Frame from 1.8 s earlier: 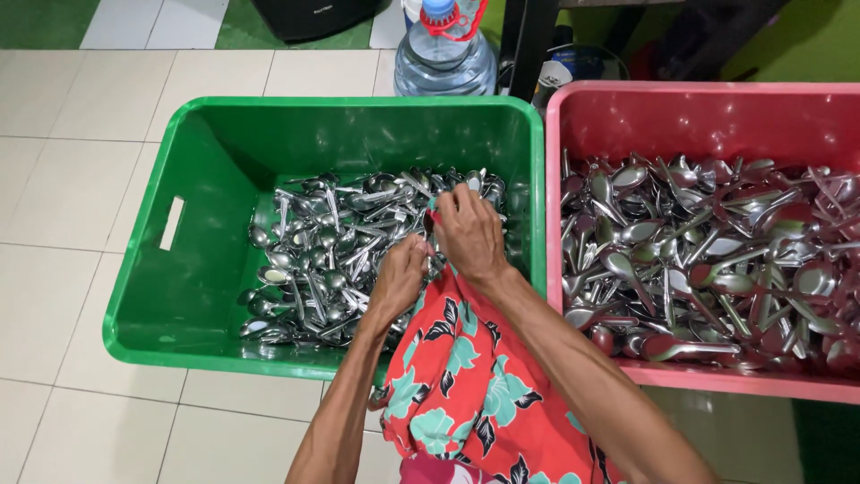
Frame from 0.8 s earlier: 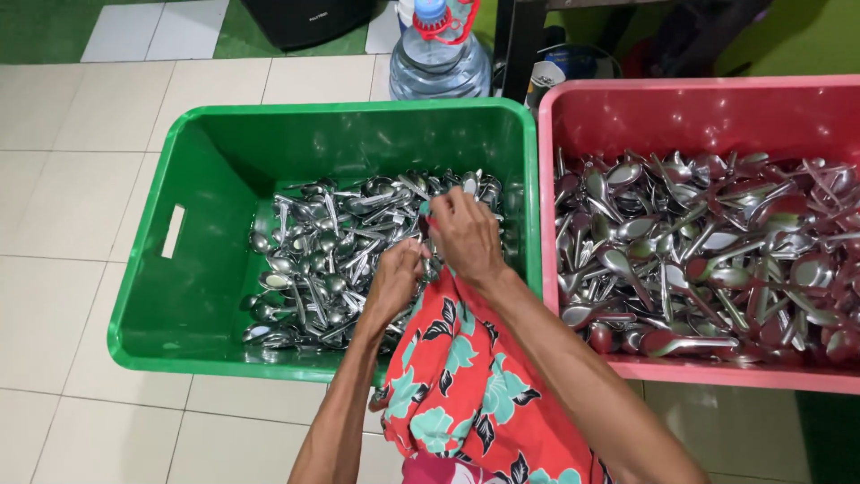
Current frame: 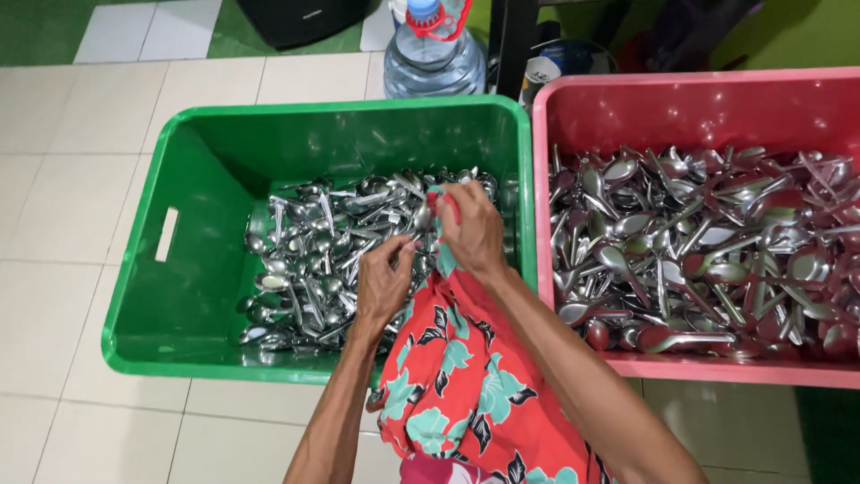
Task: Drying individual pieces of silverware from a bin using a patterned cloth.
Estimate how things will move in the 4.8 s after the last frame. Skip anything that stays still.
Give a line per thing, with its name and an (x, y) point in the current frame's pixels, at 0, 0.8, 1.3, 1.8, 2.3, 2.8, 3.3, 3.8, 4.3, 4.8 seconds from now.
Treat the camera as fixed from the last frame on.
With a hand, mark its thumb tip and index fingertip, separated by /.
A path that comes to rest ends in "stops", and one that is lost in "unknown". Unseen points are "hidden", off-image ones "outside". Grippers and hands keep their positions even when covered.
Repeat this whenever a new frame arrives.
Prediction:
red floral cloth: (470, 380) (476, 372) (473, 383) (473, 390) (471, 385) (473, 402) (472, 390) (486, 380) (477, 383) (473, 378)
metal spoon: (415, 233) (428, 230) (423, 254) (386, 252) (411, 243) (386, 249) (412, 217) (490, 168) (432, 196) (400, 216)
left hand: (408, 248)/(419, 250) (415, 250)/(426, 239) (409, 207)/(412, 192) (364, 199)/(378, 186) (395, 192)/(428, 183) (342, 200)/(361, 190) (355, 192)/(397, 181) (472, 247)/(459, 231) (438, 212)/(429, 210) (394, 226)/(416, 230)
right hand: (441, 203)/(439, 192) (439, 205)/(444, 199) (412, 237)/(428, 250) (406, 293)/(419, 298) (415, 223)/(409, 208) (408, 285)/(404, 279) (410, 257)/(419, 255) (463, 190)/(469, 191) (421, 234)/(421, 242) (453, 211)/(440, 202)

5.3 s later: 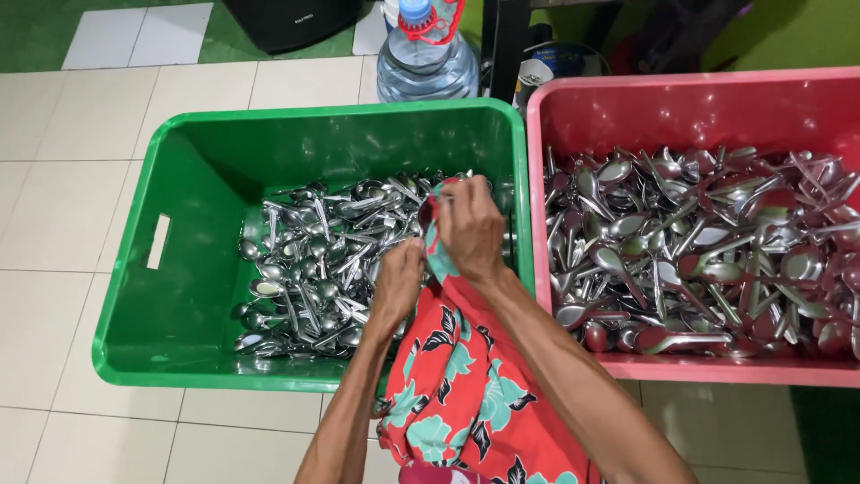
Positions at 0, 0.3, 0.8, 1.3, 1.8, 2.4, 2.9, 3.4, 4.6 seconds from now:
metal spoon: (421, 238) (421, 239) (396, 231) (406, 226) (430, 241) (434, 217) (393, 242) (405, 248) hidden
left hand: (415, 249)/(425, 272) (413, 249)/(425, 269) (393, 240)/(413, 250) (400, 245)/(411, 237) (422, 256)/(430, 254) (424, 259)/(435, 237) (382, 205)/(393, 192) (382, 198)/(419, 191) (351, 251)/(354, 252)
right hand: (445, 199)/(444, 194) (436, 212)/(434, 211) (443, 216)/(447, 210) (462, 204)/(478, 185) (448, 201)/(454, 189) (415, 219)/(420, 216) (399, 251)/(414, 267) (402, 238)/(394, 214) (438, 219)/(449, 209)

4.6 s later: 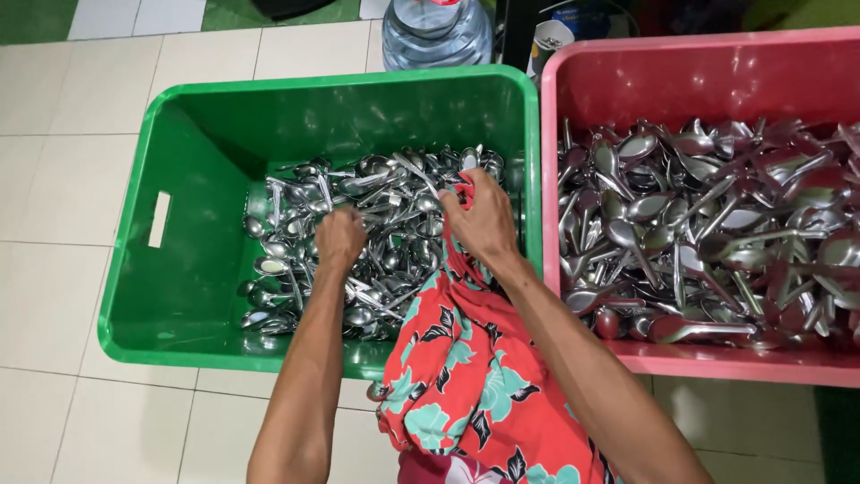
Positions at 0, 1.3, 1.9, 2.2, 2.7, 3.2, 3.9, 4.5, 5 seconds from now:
red floral cloth: (477, 370) (475, 370) (471, 360) (473, 349) (482, 348) (490, 369) (485, 371) (480, 342) (478, 351)
metal spoon: hidden hidden (334, 207) (381, 180) (394, 193) (419, 200) (420, 210) (438, 195) (448, 171)
left hand: (359, 227)/(362, 227) (345, 185)/(343, 187) (357, 226)/(351, 207) (372, 212)/(387, 213) (385, 222)/(395, 220) (412, 221)/(422, 233) (416, 229)/(424, 243) (419, 221)/(431, 242) (438, 213)/(418, 210)
right hand: (445, 195)/(457, 184) (447, 197)/(454, 189) (442, 214)/(448, 184) (454, 180)/(461, 181) (459, 198)/(455, 161) (436, 191)/(425, 182) (437, 198)/(434, 187) (477, 138)/(445, 139) (426, 182)/(435, 198)

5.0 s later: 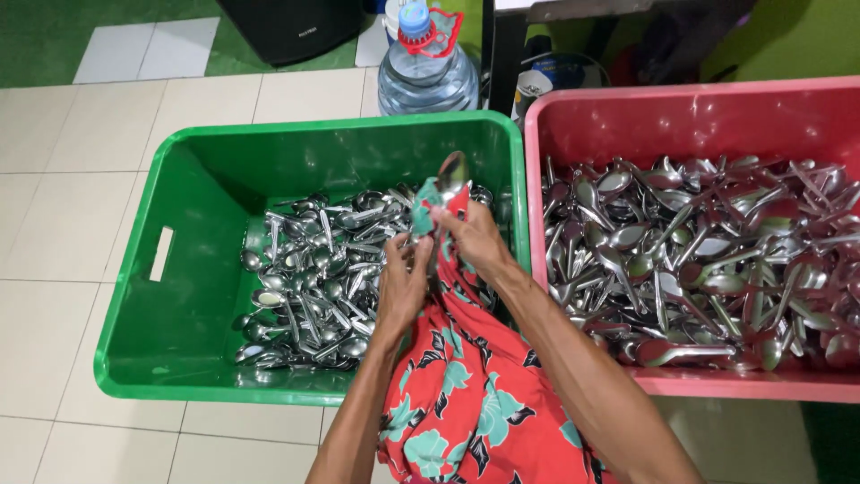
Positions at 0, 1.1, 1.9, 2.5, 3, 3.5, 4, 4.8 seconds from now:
red floral cloth: (477, 374) (472, 383) (479, 387) (492, 385) (472, 378) (476, 389) stops
metal spoon: (445, 202) (386, 252) (400, 247) (483, 175) (438, 194) (384, 230) (367, 220) (406, 235)
left hand: (436, 240)/(416, 239) (363, 185)/(401, 183) (350, 191)/(382, 189) (485, 244)/(464, 242) (424, 217)/(406, 208) (364, 210)/(395, 208) (367, 233)/(388, 229) (399, 250)/(416, 255)
right hand: (424, 212)/(433, 227) (431, 209)/(423, 186) (426, 229)/(418, 244) (477, 182)/(470, 194) (433, 198)/(437, 216) (400, 256)/(414, 277) (434, 218)/(428, 220) (468, 185)/(463, 172)

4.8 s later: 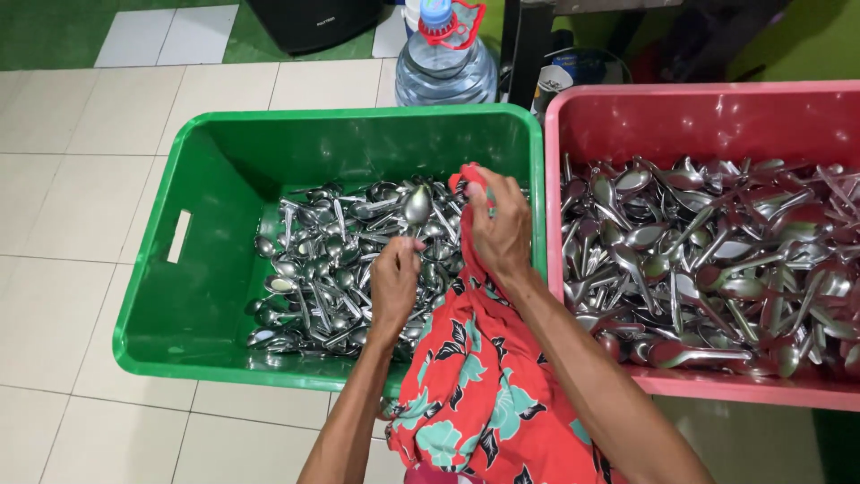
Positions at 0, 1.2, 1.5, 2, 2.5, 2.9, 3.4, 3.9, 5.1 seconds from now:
red floral cloth: (484, 380) (481, 386) (480, 402) (485, 401) (487, 404) (484, 405) (484, 390) (487, 382) (481, 387)
metal spoon: (413, 231) (442, 218) (421, 275) (411, 252) hidden hidden hidden hidden hidden
metal spoon: hidden hidden hidden hidden hidden hidden hidden (339, 205) (390, 241)
left hand: (405, 246)/(422, 251) (419, 243)/(421, 237) (384, 211)/(402, 199) (385, 196)/(426, 194) (266, 234)/(285, 224) (416, 186)/(419, 180) (422, 272)/(416, 278) (352, 215)/(352, 219) (352, 216)/(354, 225)
right hand: (477, 182)/(472, 168) (432, 211)/(443, 238) (404, 263)/(421, 286) (408, 246)/(396, 211) (426, 272)/(434, 280) (433, 255)/(443, 272) (444, 228)/(450, 236) (448, 217)/(454, 229) (417, 264)/(421, 256)

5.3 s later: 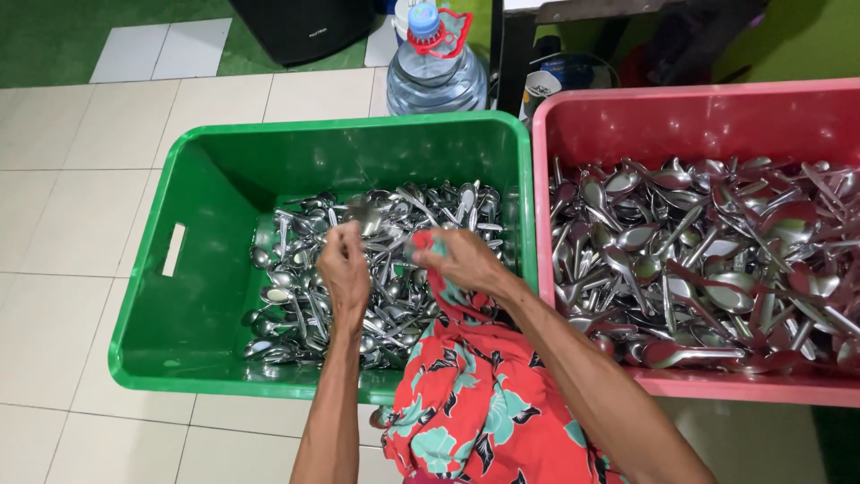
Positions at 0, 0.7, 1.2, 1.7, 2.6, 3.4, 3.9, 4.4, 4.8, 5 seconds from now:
metal spoon: (356, 229) (410, 202) (364, 221) (417, 241) (410, 236) (424, 246) (436, 214) (429, 273) (379, 272) (403, 274)
left hand: (349, 227)/(360, 237) (413, 222)/(425, 211) (363, 234)/(382, 230) (416, 252)/(430, 272) (403, 253)/(417, 256) (417, 257)/(423, 265) (433, 259)/(436, 240) (388, 200)/(425, 208) (331, 206)/(384, 203) (360, 206)/(405, 209)
right hand: (415, 261)/(422, 258) (421, 237)/(428, 248) (430, 224)/(443, 226) (429, 227)/(430, 223) (436, 218)/(425, 205) (441, 211)/(433, 202) (428, 225)/(432, 231) (400, 252)/(411, 271) (423, 251)/(428, 271) (425, 226)/(418, 218)

